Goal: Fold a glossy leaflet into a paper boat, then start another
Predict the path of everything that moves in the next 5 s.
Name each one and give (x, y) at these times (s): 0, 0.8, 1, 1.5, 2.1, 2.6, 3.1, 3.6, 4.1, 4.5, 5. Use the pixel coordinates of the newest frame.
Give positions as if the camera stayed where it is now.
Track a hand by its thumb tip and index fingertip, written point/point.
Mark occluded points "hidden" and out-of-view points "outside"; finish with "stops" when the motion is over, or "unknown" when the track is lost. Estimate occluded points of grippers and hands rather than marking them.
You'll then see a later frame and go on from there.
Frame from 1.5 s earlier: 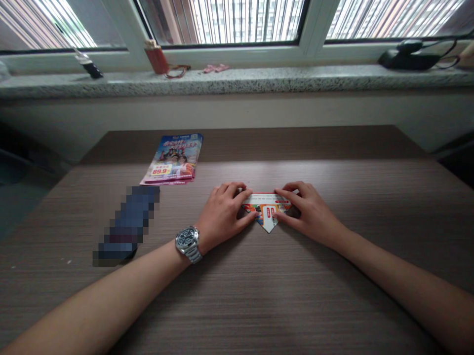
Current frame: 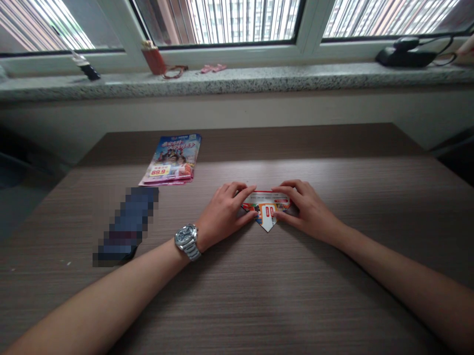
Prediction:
left hand: (256, 212)/(257, 188) (255, 209)/(258, 201) (251, 205)/(254, 198) (254, 209)/(256, 201) (259, 219)/(261, 207) (257, 217)/(262, 206) (256, 219)/(264, 207) (255, 219)/(264, 210) (256, 222)/(268, 211) stops
right hand: (275, 213)/(272, 192) (277, 213)/(274, 206) (278, 214)/(271, 202) (278, 213)/(270, 203) (277, 222)/(269, 210) (278, 221)/(267, 206) (280, 222)/(266, 210) (279, 222)/(265, 207) (280, 222)/(266, 209) stops

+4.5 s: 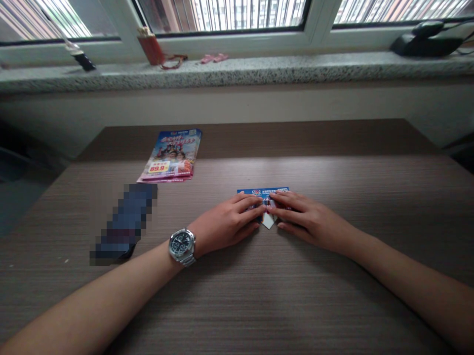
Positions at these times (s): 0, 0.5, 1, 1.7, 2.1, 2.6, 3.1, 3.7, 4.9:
left hand: (258, 225)/(271, 211) (258, 225)/(272, 211) (258, 226)/(272, 213) (259, 226)/(272, 211) (258, 226)/(272, 212) (259, 226)/(272, 213) (258, 225)/(272, 213) (260, 232)/(272, 214) (264, 234)/(272, 205)
right hand: (283, 224)/(267, 211) (284, 224)/(268, 211) (280, 224)/(268, 201) (279, 224)/(268, 203) (280, 225)/(268, 202) (285, 216)/(271, 202) (299, 209)/(282, 203) (305, 206)/(290, 205) (283, 218)/(269, 198)

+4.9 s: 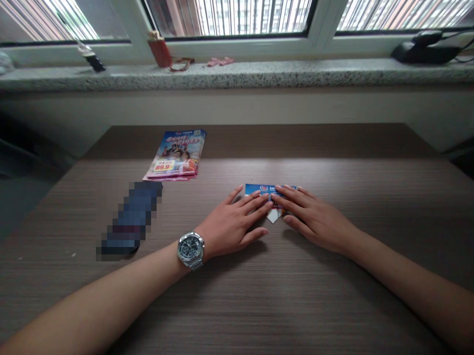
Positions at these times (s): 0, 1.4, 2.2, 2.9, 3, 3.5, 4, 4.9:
left hand: (267, 233)/(275, 205) (267, 235)/(275, 215) (262, 221)/(272, 200) (260, 216)/(270, 198) (260, 217)/(270, 198) (260, 216)/(268, 197) (259, 217)/(269, 198) (261, 227)/(272, 208)
right hand: (286, 218)/(272, 198) (286, 214)/(274, 196) (287, 216)/(273, 200) (284, 210)/(277, 209) (278, 209)/(276, 210) (270, 204)/(274, 205) (270, 220)/(276, 219) (276, 204)/(277, 206)

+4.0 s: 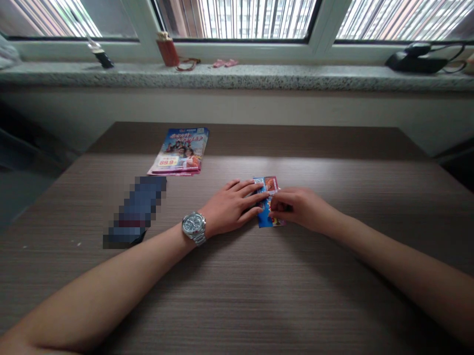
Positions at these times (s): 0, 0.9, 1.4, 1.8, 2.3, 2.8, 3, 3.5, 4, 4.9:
left hand: (261, 211)/(270, 194) (263, 220)/(273, 204) (263, 222)/(274, 205) (263, 222)/(275, 204) (263, 222)/(274, 204) (262, 218)/(273, 201) (262, 218)/(273, 198) (261, 215)/(270, 192) (261, 213)/(269, 194) (260, 215)/(270, 199)
right hand: (271, 214)/(276, 213) (277, 199)/(278, 201) (270, 188)/(271, 190) (268, 178)/(270, 182) (268, 176)/(270, 180) (278, 199)/(274, 198) (277, 213)/(270, 201) (281, 218)/(271, 200) (291, 210)/(275, 197) (286, 214)/(276, 204)

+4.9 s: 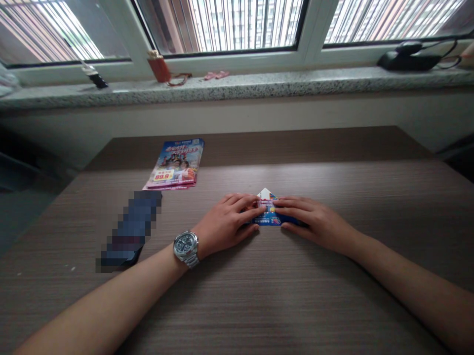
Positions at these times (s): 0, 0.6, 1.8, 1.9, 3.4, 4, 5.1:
left hand: (258, 227)/(268, 210) (260, 230)/(271, 209) (262, 233)/(268, 212) (258, 225)/(266, 212) (252, 214)/(257, 206) (256, 218)/(263, 208) (262, 226)/(265, 220)
right hand: (286, 225)/(275, 215) (286, 228)/(271, 216) (288, 224)/(274, 219) (290, 221)/(276, 218) (284, 213)/(277, 206) (284, 215)/(274, 207) (281, 226)/(270, 220)

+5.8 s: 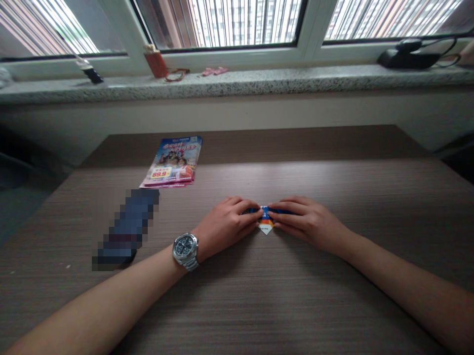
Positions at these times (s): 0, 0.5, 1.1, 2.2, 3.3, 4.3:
left hand: (260, 224)/(264, 215) (261, 228)/(265, 217) (265, 236)/(267, 216) (268, 245)/(273, 219) (266, 248)/(275, 222) (266, 245)/(276, 223)
right hand: (279, 226)/(267, 219) (279, 226)/(266, 218) (278, 228)/(267, 217) (280, 223)/(268, 209) (284, 215)/(269, 206) (283, 215)/(270, 205)

